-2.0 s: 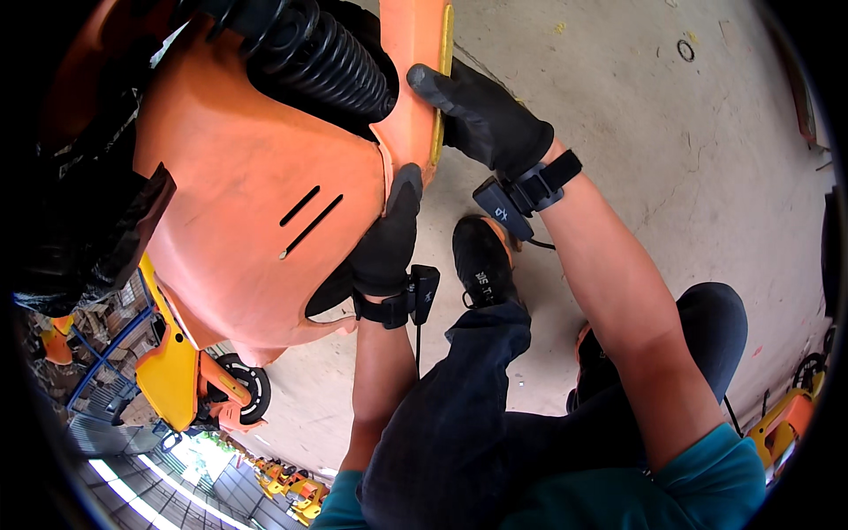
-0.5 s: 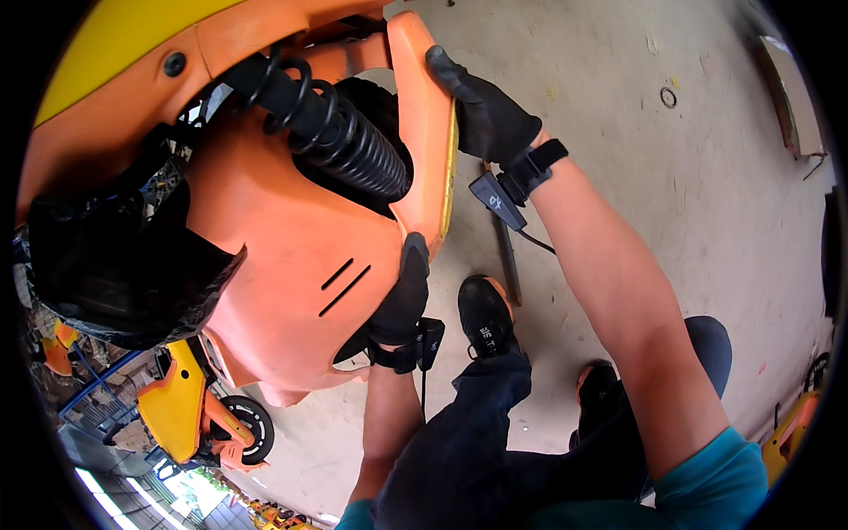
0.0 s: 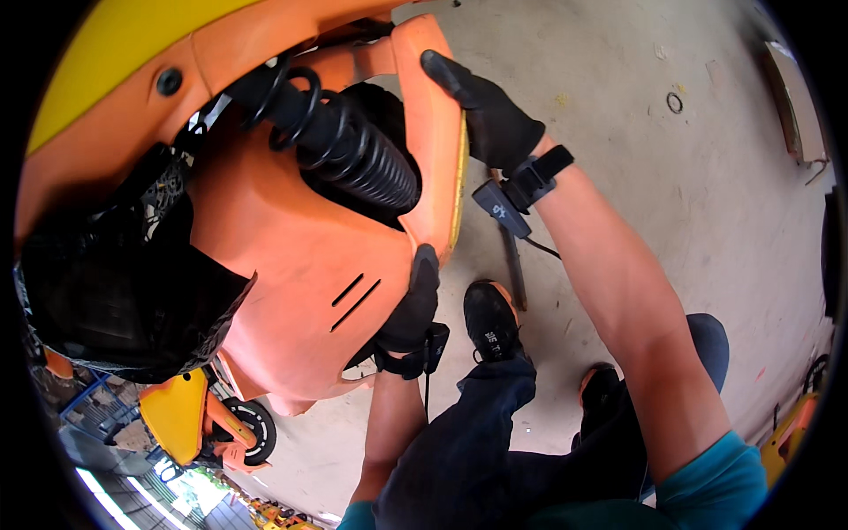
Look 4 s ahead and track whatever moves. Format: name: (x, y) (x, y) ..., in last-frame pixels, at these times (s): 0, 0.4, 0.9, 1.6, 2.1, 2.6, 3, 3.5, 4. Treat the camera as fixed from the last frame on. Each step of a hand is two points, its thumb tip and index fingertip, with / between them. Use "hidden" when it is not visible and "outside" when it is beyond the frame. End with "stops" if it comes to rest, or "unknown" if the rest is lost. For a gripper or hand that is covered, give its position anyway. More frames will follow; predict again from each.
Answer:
rusty metal rod tool: (509, 248) (509, 248) (509, 248) (509, 248) (541, 245) (543, 245) (525, 238) (469, 243) hidden
left hand: (425, 254)/(402, 238) (414, 249)/(388, 232) (415, 256)/(390, 237) (408, 243)/(388, 228) (388, 240)/(362, 219) (397, 240)/(367, 216) (393, 259)/(381, 236) (432, 249)/(397, 234) (441, 243)/(412, 230)
right hand: (432, 62)/(406, 82) (454, 82)/(405, 98) (446, 81)/(411, 96) (515, 215)/(538, 206) (503, 253)/(507, 242) (486, 258)/(483, 246) (471, 245)/(477, 243) (486, 243)/(490, 240) (491, 212)/(495, 208)

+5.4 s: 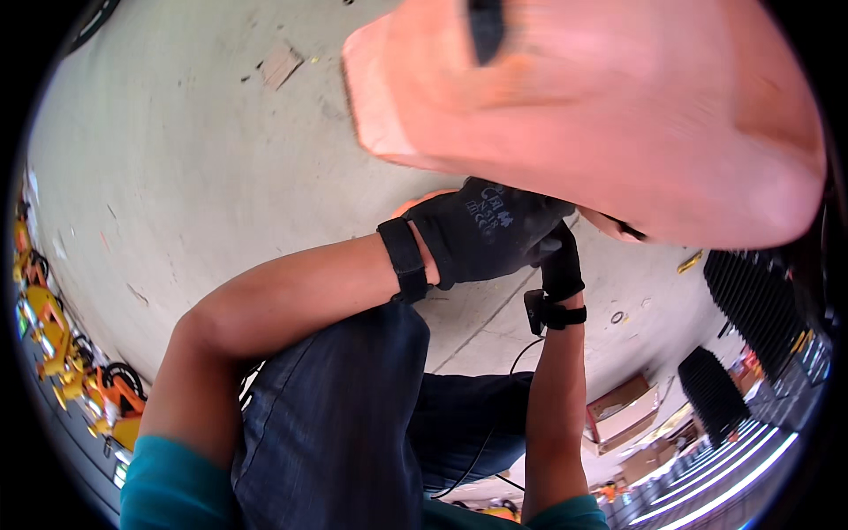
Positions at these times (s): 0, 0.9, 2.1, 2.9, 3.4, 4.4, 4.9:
rusty metal rod tool: hidden hidden (564, 239) (475, 374) (178, 249) hidden hidden
left hand: (561, 241)/(563, 214) (507, 209)/(513, 201) (549, 312)/(535, 287) (169, 424)/(168, 430) (59, 303)/(66, 307) unknown
right hand: (545, 219)/(532, 224) (525, 218)/(528, 201) (549, 263)/(548, 248) (468, 384)/(454, 397) (133, 256)/(131, 290) unknown

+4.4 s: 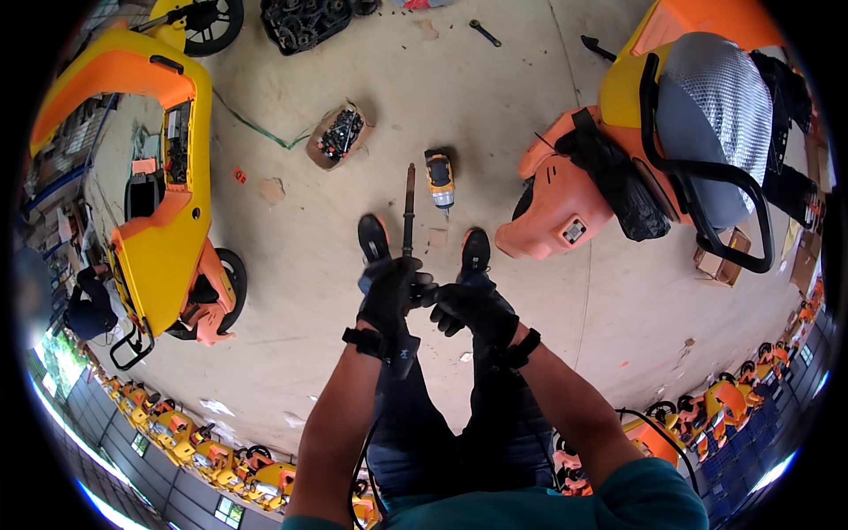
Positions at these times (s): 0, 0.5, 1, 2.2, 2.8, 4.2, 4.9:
rusty metal rod tool: (408, 238) (399, 157) (394, 96) (446, 38) stops
left hand: (413, 261)/(421, 266) (382, 155)/(380, 173) (395, 83)/(392, 90) (227, 261)/(222, 260) (223, 338)/(227, 331) (220, 399)/(222, 397) (170, 370)/(171, 368)
right hand: (444, 296)/(433, 302) (470, 251)/(460, 253) (429, 254)/(422, 255) (472, 336)/(467, 333) (445, 435)/(441, 436) (346, 453)/(347, 452) (255, 409)/(255, 410)

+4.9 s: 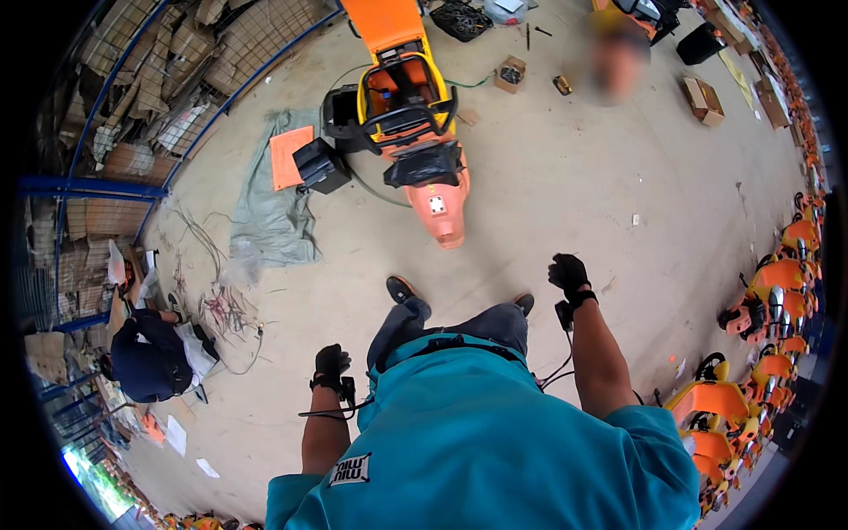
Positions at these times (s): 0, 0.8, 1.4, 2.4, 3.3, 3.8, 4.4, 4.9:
yellow-orange scooter without a seat: (400, 69) (417, 70) (425, 78) stops
left hand: (341, 349)/(341, 349) (287, 305)/(288, 306) (260, 81)/(253, 78) outside stops
right hand: (555, 256)/(555, 260) (434, 99)/(429, 104) (446, 124)/(444, 130) (448, 141)/(449, 151) (449, 143)/(448, 151) (444, 137)/(443, 144) (452, 144)/(448, 153) (453, 141)/(452, 153)

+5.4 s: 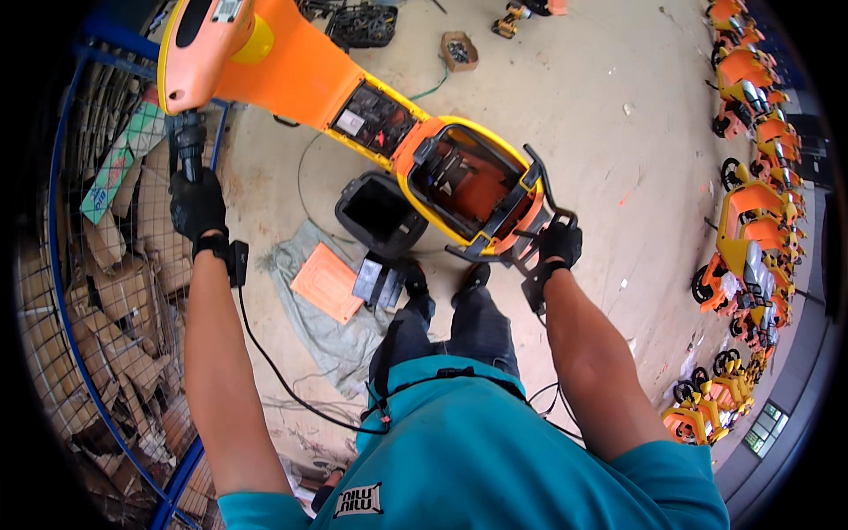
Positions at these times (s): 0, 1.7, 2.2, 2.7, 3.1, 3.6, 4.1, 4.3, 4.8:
yellow-orange scooter without a seat: (413, 143) (447, 136) (438, 148) (433, 155) (399, 178) (406, 154) (416, 149) (411, 151) (405, 150)
right hand: (554, 224)/(559, 230) (588, 202)/(588, 202) (581, 213)/(583, 207) (575, 205)/(574, 210) (571, 204)/(570, 212) (562, 214)/(559, 214) stops

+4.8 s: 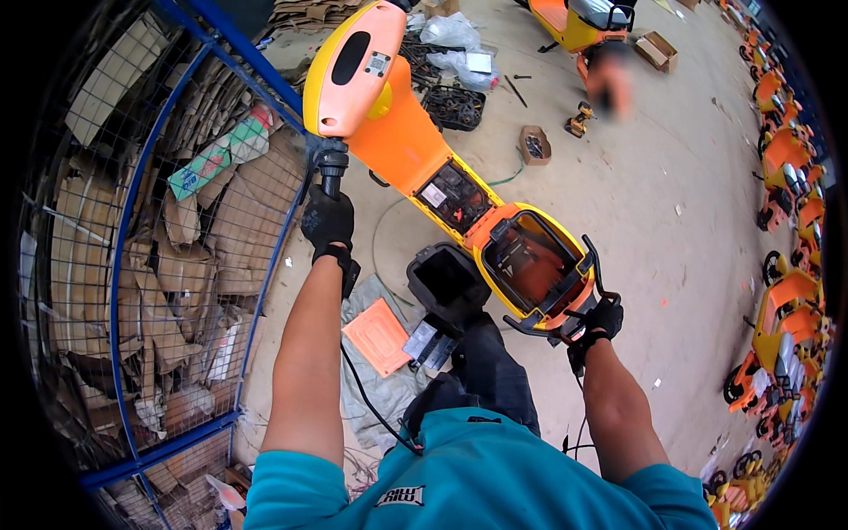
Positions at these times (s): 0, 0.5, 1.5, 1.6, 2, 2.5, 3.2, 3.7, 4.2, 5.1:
yellow-orange scooter without a seat: (488, 223) (483, 225) (486, 227) (489, 226) (496, 228) (497, 226) (500, 230) (505, 236) (509, 228) (501, 226)
left hand: (336, 192)/(325, 193) (335, 188)/(322, 188) (334, 189)/(322, 189) (334, 189)/(322, 189) (332, 189)/(316, 187) (332, 189)/(317, 188) (332, 188)/(317, 187) (334, 182)/(312, 179) (324, 176)/(309, 181) (322, 178)/(310, 181)

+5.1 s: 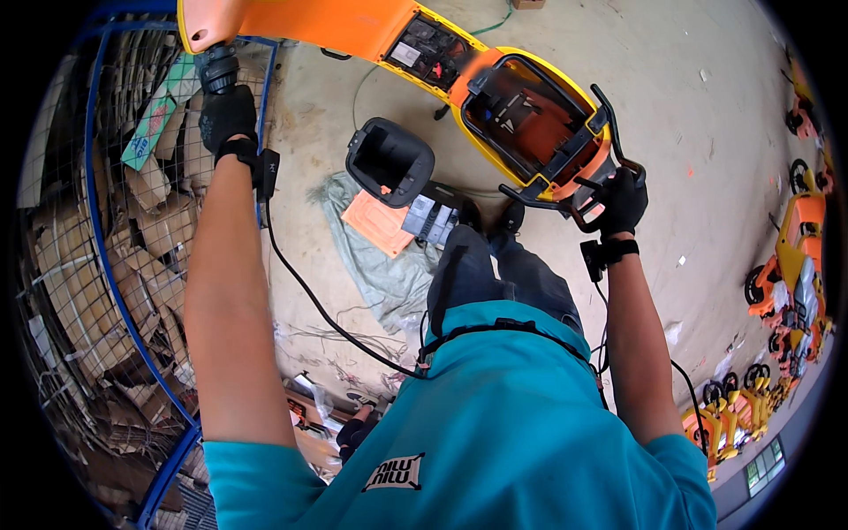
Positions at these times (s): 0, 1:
yellow-orange scooter without a seat: (469, 79) (439, 76)

